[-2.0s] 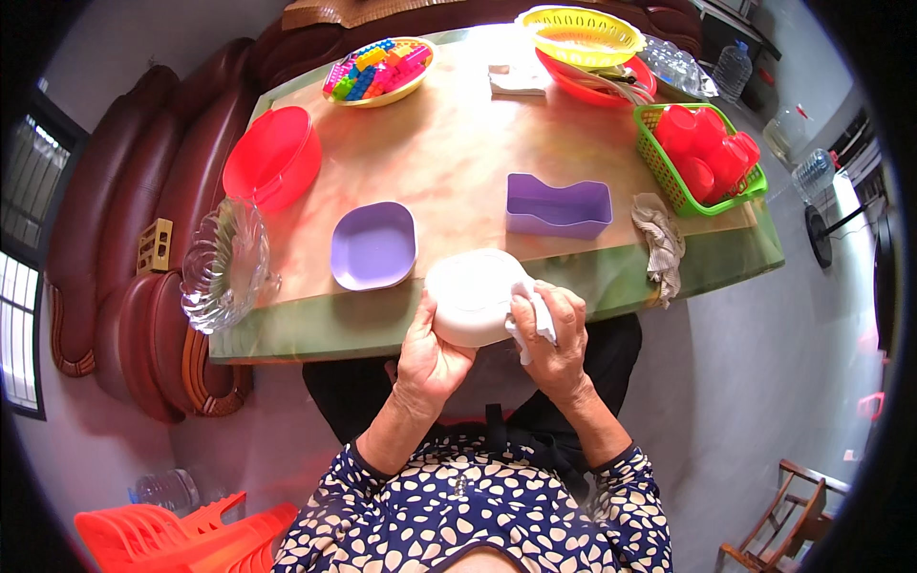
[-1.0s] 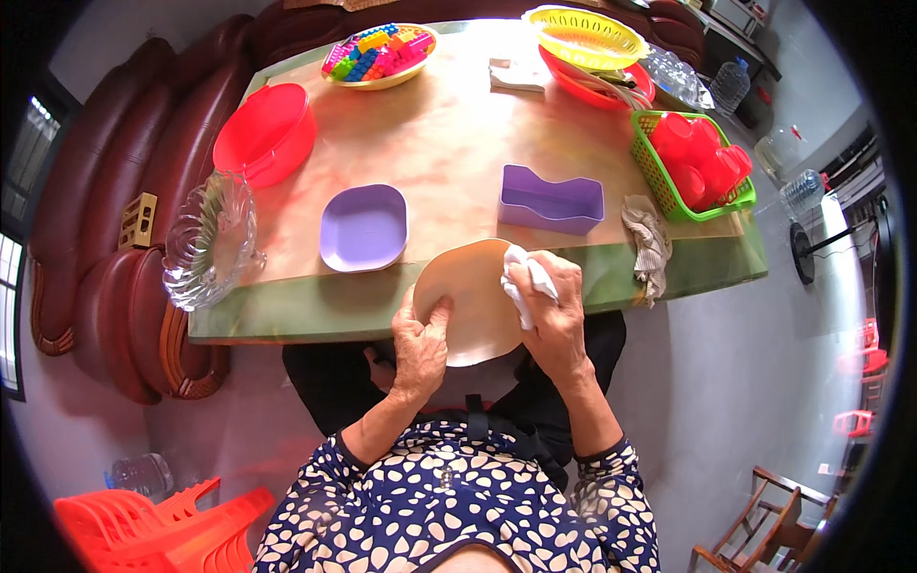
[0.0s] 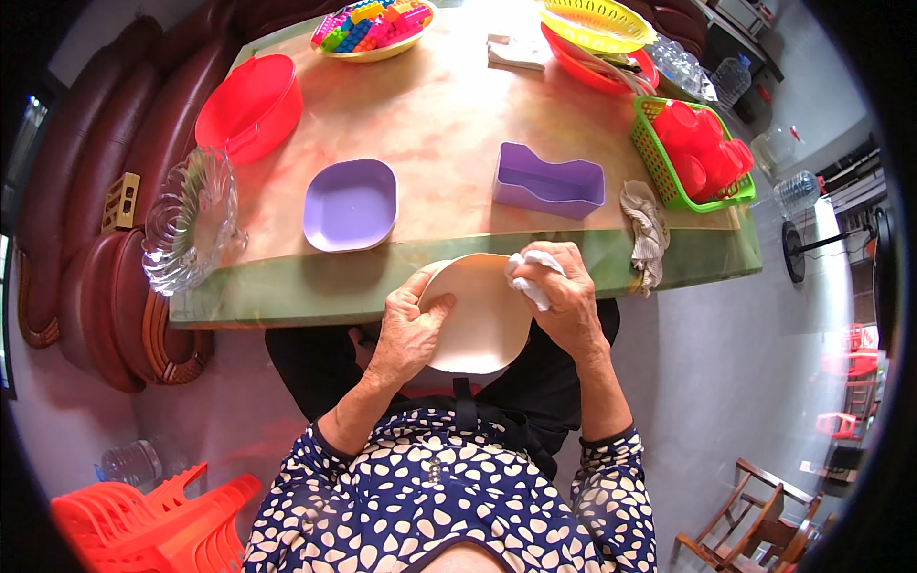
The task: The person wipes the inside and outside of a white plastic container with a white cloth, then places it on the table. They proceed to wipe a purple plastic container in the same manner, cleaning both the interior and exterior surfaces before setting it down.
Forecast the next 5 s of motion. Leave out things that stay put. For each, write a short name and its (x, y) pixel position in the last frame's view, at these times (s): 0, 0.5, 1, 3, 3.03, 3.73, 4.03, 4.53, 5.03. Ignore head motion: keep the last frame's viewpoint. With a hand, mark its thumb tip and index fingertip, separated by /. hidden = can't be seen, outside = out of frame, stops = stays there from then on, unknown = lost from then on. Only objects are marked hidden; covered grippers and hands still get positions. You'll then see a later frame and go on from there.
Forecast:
cream plastic dish: (476, 314) (478, 318) (472, 311) (458, 329) (457, 328) (447, 309) (445, 311) (446, 291) (439, 271)
white wiping cloth: (532, 275) (524, 271) (537, 289) (521, 292) (519, 290) (509, 291) (516, 299) (482, 302) (471, 264)
left hand: (457, 298)/(464, 268) (460, 300)/(468, 270) (458, 294)/(454, 266) (435, 294)/(451, 277) (436, 295)/(452, 278) (423, 280)/(430, 261) (417, 285)/(424, 268) (415, 268)/(424, 252) (409, 255)/(414, 243)
right hand: (517, 287)/(517, 270) (508, 278)/(507, 262) (519, 297)/(527, 286) (499, 302)/(503, 288) (498, 302)/(502, 288) (487, 302)/(488, 286) (498, 320)/(498, 299) (477, 321)/(480, 286) (472, 287)/(473, 241)

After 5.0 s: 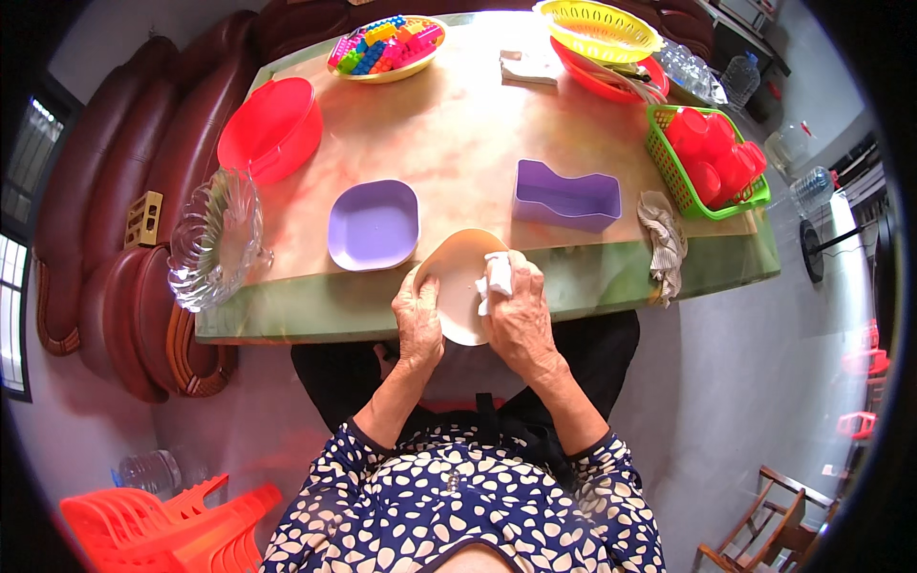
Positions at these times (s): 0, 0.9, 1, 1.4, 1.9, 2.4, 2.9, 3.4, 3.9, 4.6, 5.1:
cream plastic dish: (463, 286) (488, 279) (486, 280) (470, 292) (481, 284) (481, 294) (463, 299) (504, 184) (579, 170) (570, 175) (570, 175)
white wiping cloth: (494, 279) (444, 290) (446, 305) (491, 279) (449, 328) (558, 304) (565, 325) (566, 276) (560, 282) (560, 286) (553, 273)
left hand: (433, 271)/(438, 260) (418, 263)/(449, 270) (421, 262)/(449, 272) (424, 263)/(449, 266) (423, 261)/(448, 271) (417, 265)/(447, 261) (403, 272)/(428, 264) (466, 161)/(469, 142) (565, 148)/(573, 138) (504, 177)/(496, 146) (348, 257)/(320, 249)
right hand: (496, 302)/(496, 257) (451, 322)/(439, 286) (456, 334)/(436, 298) (497, 306)/(501, 281) (460, 357)/(455, 341) (548, 311)/(553, 301) (547, 326)/(553, 324) (548, 284)/(562, 262) (545, 289)/(556, 269) (547, 289)/(559, 271) (543, 277)/(549, 255)

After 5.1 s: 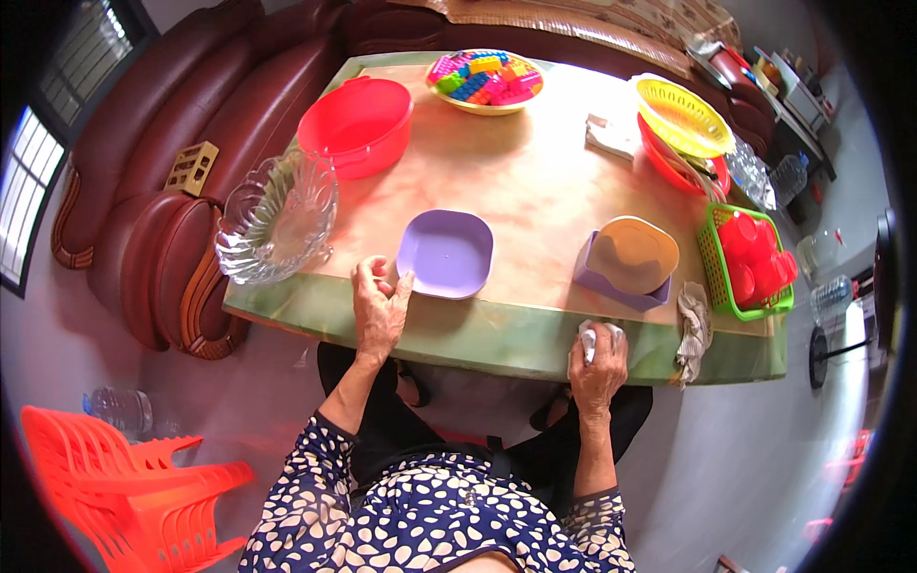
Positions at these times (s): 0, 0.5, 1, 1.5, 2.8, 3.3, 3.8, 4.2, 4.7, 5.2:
white wiping cloth: (593, 340) (570, 338) (567, 336) (578, 339) (515, 367) (537, 330) (525, 318) (492, 355) (522, 307) (495, 335)
purple plastic dish: (446, 254) (443, 253) (431, 245) (500, 318) (527, 330) (521, 332) (521, 335) (527, 333) (524, 343) (531, 337)
left hand: (409, 275)/(383, 260) (403, 250)/(396, 258) (383, 235)/(381, 229) (448, 293)/(448, 287) (487, 317)/(487, 313) (484, 317)/(487, 316) (488, 319)/(492, 315) (480, 310)/(482, 323) stops
right hand: (583, 340)/(595, 322) (559, 338)/(570, 325) (555, 337)/(568, 323) (567, 333)/(582, 322) (521, 387)/(519, 364) (536, 344)/(544, 319) (527, 335)/(530, 312) (500, 372)/(488, 352) (520, 327)/(525, 293) (500, 352)/(489, 317)

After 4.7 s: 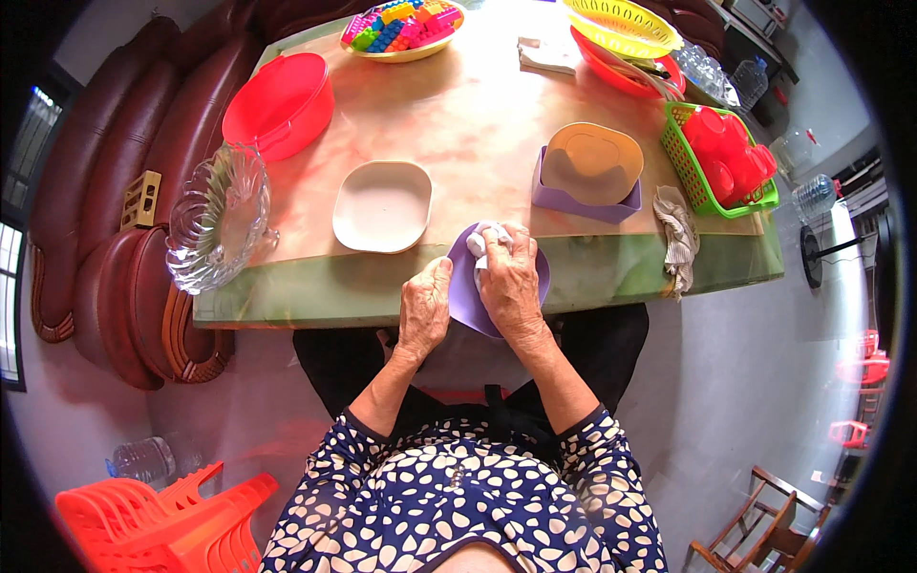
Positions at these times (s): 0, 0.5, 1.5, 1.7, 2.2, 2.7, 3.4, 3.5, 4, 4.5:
white wiping cloth: (484, 244) (460, 279) (476, 246) (503, 246) (518, 252) (487, 237) (486, 237) (469, 244) (462, 274) (478, 310)
right hand: (488, 265)/(483, 229) (471, 296)/(449, 261) (482, 266)/(478, 240) (509, 264)/(510, 243) (518, 264)/(523, 247) (489, 251)/(492, 227) (489, 250)/(493, 224) (476, 257)/(474, 230) (472, 296)/(458, 265) (497, 329)/(471, 315)

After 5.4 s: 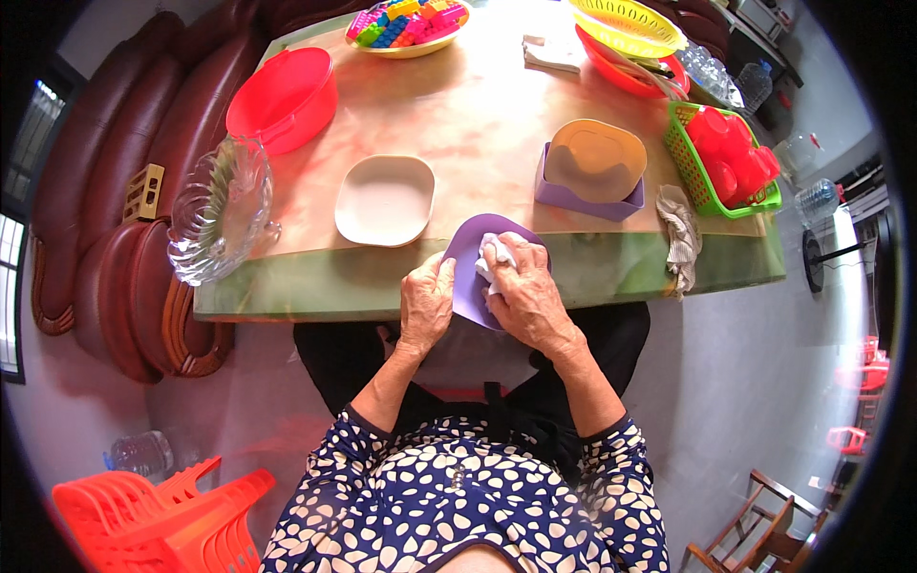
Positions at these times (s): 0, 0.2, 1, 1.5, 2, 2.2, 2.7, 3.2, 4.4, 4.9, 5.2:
white wiping cloth: (491, 259) (481, 276) (483, 297) (479, 249) (460, 262) (473, 239) (461, 265) (463, 261) (491, 286) (477, 274) (505, 280)
purple plastic dish: (493, 271) (495, 269) (495, 267) (495, 269) (496, 268) (495, 272) (496, 269) (496, 269) (504, 310) (502, 308) (481, 302)
left hand: (452, 259)/(454, 253) (449, 258)/(452, 253) (449, 255)/(453, 252) (449, 258)/(451, 252) (440, 249)/(446, 260) (439, 250)/(446, 267) (438, 251)/(447, 266) (439, 254)/(447, 259) (453, 281)/(486, 271) (449, 289)/(471, 267) (460, 321)/(456, 271)
right hand: (500, 282)/(491, 244) (491, 299)/(475, 268) (496, 313)/(484, 300) (485, 272)/(473, 237) (469, 283)/(453, 253) (480, 261)/(474, 224) (472, 287)/(452, 260) (470, 281)/(455, 250) (492, 312)/(480, 275) (480, 301)/(468, 264) (513, 306)/(500, 269)

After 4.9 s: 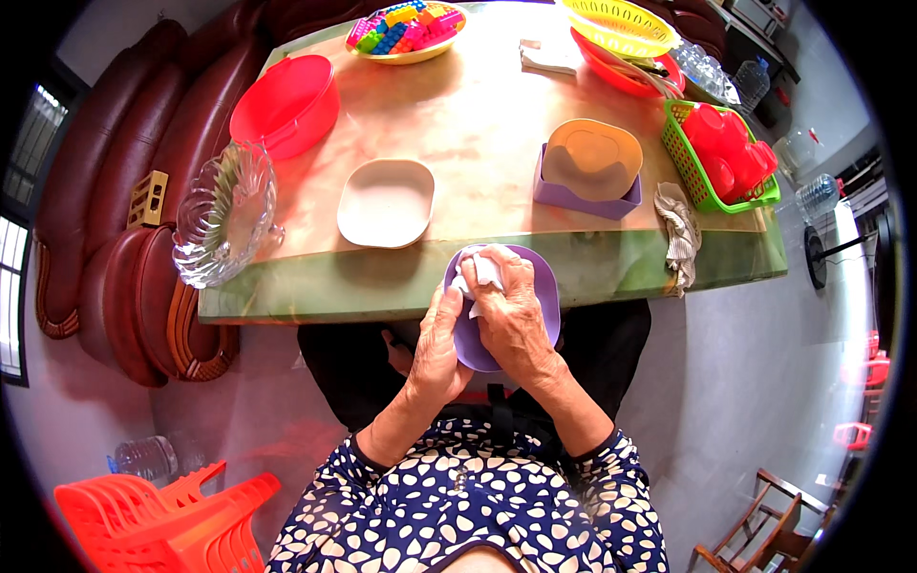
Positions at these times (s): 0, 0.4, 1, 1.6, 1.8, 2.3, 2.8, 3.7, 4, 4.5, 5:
white wiping cloth: (477, 274) (505, 279) (529, 290) (527, 333) (527, 298) (516, 360) (513, 331) (522, 337) (535, 323) (490, 286) (530, 282)
purple plastic dish: (503, 307) (481, 302) (495, 308) (497, 306) (502, 309) (502, 309) (500, 309) (502, 313) (508, 319) (521, 323) (512, 320)
left hand: (449, 288)/(471, 267) (461, 320)/(456, 271) (472, 321)/(471, 268) (473, 315)/(474, 271) (476, 318)/(481, 270) (474, 318)/(477, 276) (473, 316)/(476, 272) (477, 320)/(483, 277) (482, 326)/(490, 282) (492, 328)/(495, 282) (490, 330)/(496, 279)
right hand: (481, 301)/(468, 263) (513, 305)/(500, 268) (536, 314)/(530, 302) (548, 347)/(517, 320) (539, 316)/(523, 287) (537, 366)/(502, 346) (531, 374)/(505, 317) (517, 364)/(522, 325) (543, 345)/(539, 314) (501, 302)/(497, 274) (521, 297)/(536, 273)

